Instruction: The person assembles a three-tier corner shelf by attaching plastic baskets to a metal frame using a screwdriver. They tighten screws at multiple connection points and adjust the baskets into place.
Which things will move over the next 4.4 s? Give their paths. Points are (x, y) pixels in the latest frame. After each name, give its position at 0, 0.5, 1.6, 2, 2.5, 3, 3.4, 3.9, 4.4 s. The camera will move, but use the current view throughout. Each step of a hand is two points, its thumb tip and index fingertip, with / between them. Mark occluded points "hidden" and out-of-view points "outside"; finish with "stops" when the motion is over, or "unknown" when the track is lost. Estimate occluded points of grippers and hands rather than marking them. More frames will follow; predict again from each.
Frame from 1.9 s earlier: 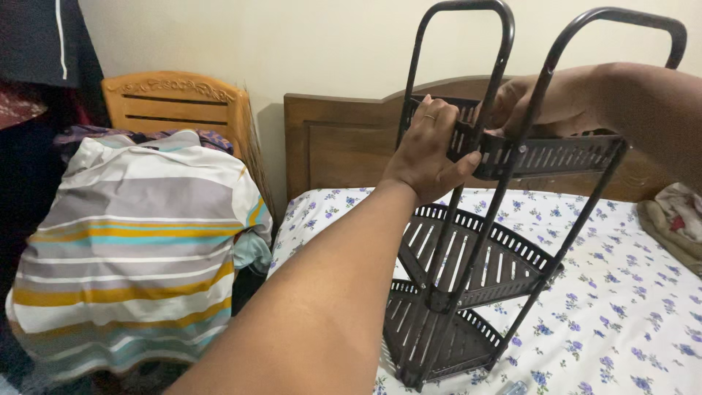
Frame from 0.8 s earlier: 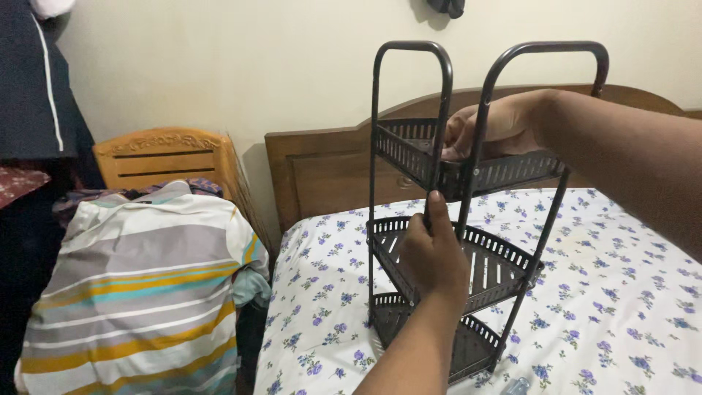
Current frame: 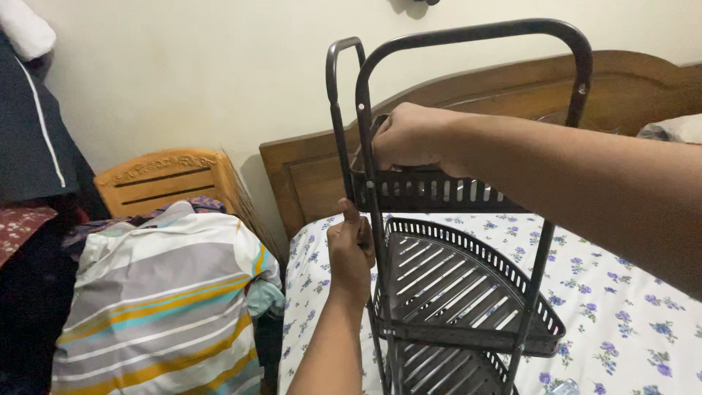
black three-tier corner shelf: (455, 241) (457, 233) (414, 233) (415, 236) (411, 242) (418, 245) (432, 237) (436, 240) (427, 240)
left hand: (340, 200)/(354, 244) (356, 203)/(369, 217) (344, 189)/(352, 185) (349, 195)/(358, 190) (333, 186)/(325, 187) (366, 170)/(366, 186) (397, 165)/(382, 172) (422, 173)/(419, 199) (420, 180)/(418, 179)
right hand: (372, 163)/(372, 174) (641, 113)/(627, 126) (453, 245)/(468, 155) (440, 254)/(449, 179) (530, 160)/(518, 171) (527, 245)/(502, 250) (559, 153)/(538, 173) (433, 170)/(441, 180) (427, 173)/(425, 186)

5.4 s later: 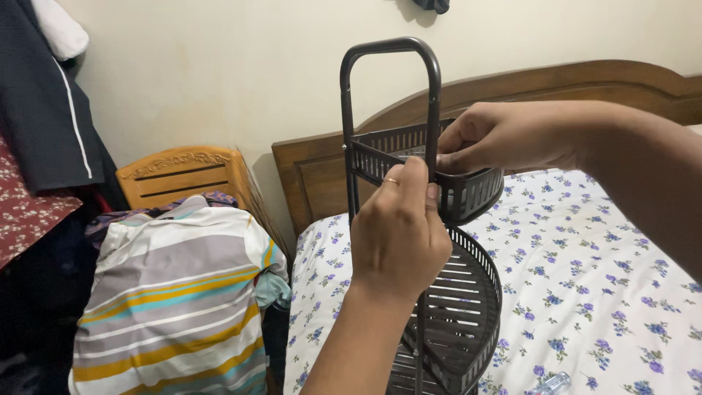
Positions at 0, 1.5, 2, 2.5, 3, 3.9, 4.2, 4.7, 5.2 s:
black three-tier corner shelf: (437, 230) (439, 233) (440, 235) (445, 230) (448, 232) (430, 236) (422, 233) stops
red screwdriver with clear handle: (548, 386) (548, 386) (548, 386) (548, 386) (548, 386) (600, 258) (538, 79) (439, 142) (436, 146)
left hand: (428, 183)/(424, 177) (422, 171)/(423, 190) (417, 190)/(417, 179) (423, 170)/(421, 181) (414, 170)/(419, 189) (355, 149)/(367, 167) (338, 155)/(348, 167) (346, 160)/(346, 169) (340, 167)/(344, 174)
right hand: (434, 170)/(441, 188) (444, 179)/(439, 188) (440, 177)/(435, 183) (565, 326)/(557, 321) outside (588, 272)/(589, 270) (535, 90)/(534, 80) (456, 142)/(441, 132) (456, 144)/(441, 139)

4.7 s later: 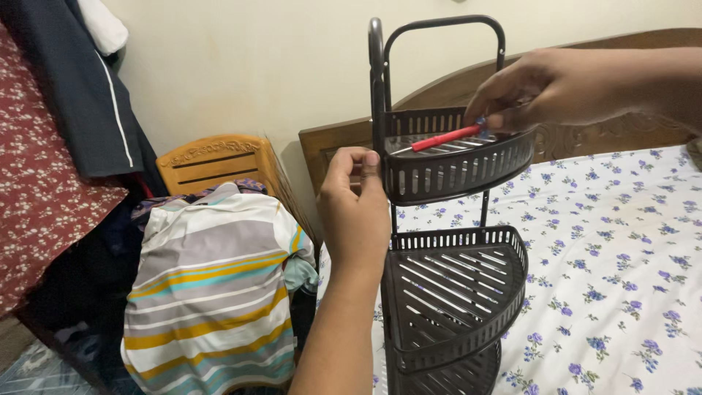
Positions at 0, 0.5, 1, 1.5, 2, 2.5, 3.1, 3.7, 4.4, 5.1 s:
right hand: (485, 132)/(470, 122) (486, 133)/(470, 129) (488, 141)/(493, 141) (489, 141)/(492, 142) (481, 147)/(482, 131) (515, 148)/(510, 118) (488, 143)/(493, 121) (484, 139)/(494, 118) (516, 153)/(523, 118) (490, 148)/(488, 122)

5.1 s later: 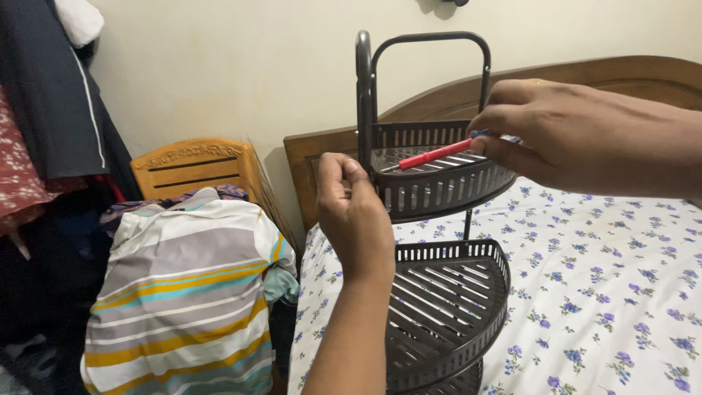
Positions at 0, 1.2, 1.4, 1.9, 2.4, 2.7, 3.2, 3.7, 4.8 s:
black three-tier corner shelf: (434, 230) (436, 229) (436, 231) (433, 230) (439, 226) (440, 222) (446, 223) (432, 226) (411, 278)
red screwdriver with clear handle: (455, 148) (457, 151) (457, 152) (440, 90) (393, 118) (383, 126) (387, 121) (576, 257) outside
left hand: (351, 161)/(363, 175) (352, 169)/(354, 173) (348, 158)/(351, 170) (350, 158)/(355, 179) (364, 155)/(364, 176) (354, 154)/(364, 168) (341, 152)/(360, 163) (332, 148)/(350, 162) outside
right hand: (476, 157)/(475, 132) (482, 164)/(487, 140) (482, 165)/(487, 140) (433, 140)/(432, 142) (390, 169)/(398, 166) (385, 165)/(406, 163) (400, 166)/(411, 159) (567, 285)/(586, 291) outside

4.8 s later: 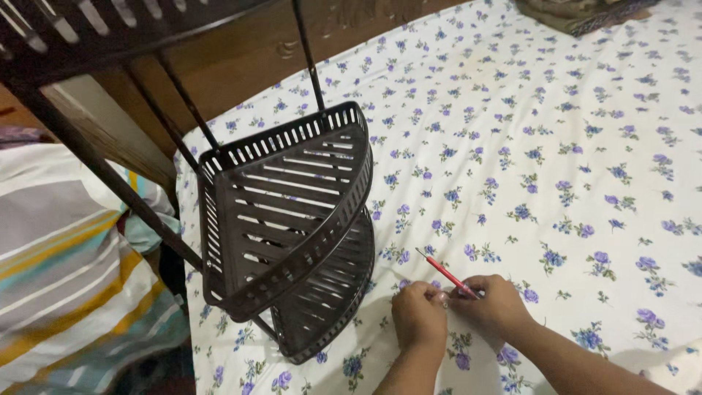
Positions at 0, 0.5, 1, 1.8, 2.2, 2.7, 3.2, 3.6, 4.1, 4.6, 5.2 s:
black three-tier corner shelf: (280, 192) (280, 192) (280, 192) (280, 188) (261, 183) (266, 185) (272, 182) (234, 142) (154, 159) (201, 163) (109, 109)
red screwdriver with clear handle: (461, 285) (480, 277) (473, 264) (482, 255) (468, 256) (404, 242) (378, 247) (418, 211) (478, 270) (448, 288) (485, 243)
left hand: (440, 296)/(436, 295) (430, 300)/(427, 293) (431, 316)/(419, 295) (344, 301)/(345, 299) (323, 302)/(323, 301) (199, 298)/(195, 298) (181, 246)/(193, 225) (128, 214)/(140, 192) (44, 233)/(69, 207) (84, 238)/(105, 213) outside
right hand: (452, 302)/(457, 295) (469, 301)/(470, 296) (463, 287)/(468, 283) (474, 278)/(470, 273) (463, 279)/(457, 274) (393, 253)/(393, 253) (363, 254)/(353, 260) (407, 222)/(397, 219) (472, 300)/(478, 282) (457, 306)/(459, 291) (479, 265)/(488, 262)

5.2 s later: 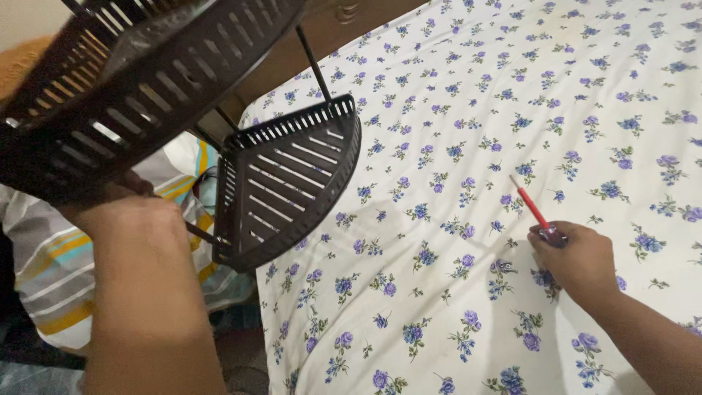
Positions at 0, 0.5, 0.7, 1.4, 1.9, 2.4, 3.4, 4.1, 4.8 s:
black three-tier corner shelf: (175, 77) (222, 75) (277, 84) (353, 117) (361, 132) (361, 132) (361, 132) (353, 87) (340, 92)
red screwdriver with clear handle: (540, 218) (551, 209) (416, 347) (502, 253) (424, 244) (465, 261) (590, 110) outside outside
left hand: (47, 157)/(80, 131) (97, 98)/(114, 68) (179, 136)/(191, 109) (267, 154)/(286, 154) (301, 209)/(296, 218) (397, 282)/(394, 267) (179, 122)/(134, 134) outside outside
right hand: (532, 241)/(542, 240) (532, 223)/(516, 221) (423, 381)/(400, 376) (488, 270)/(470, 261) (419, 270)/(414, 260) (447, 269)/(442, 270) (555, 121)/(559, 134) outside outside

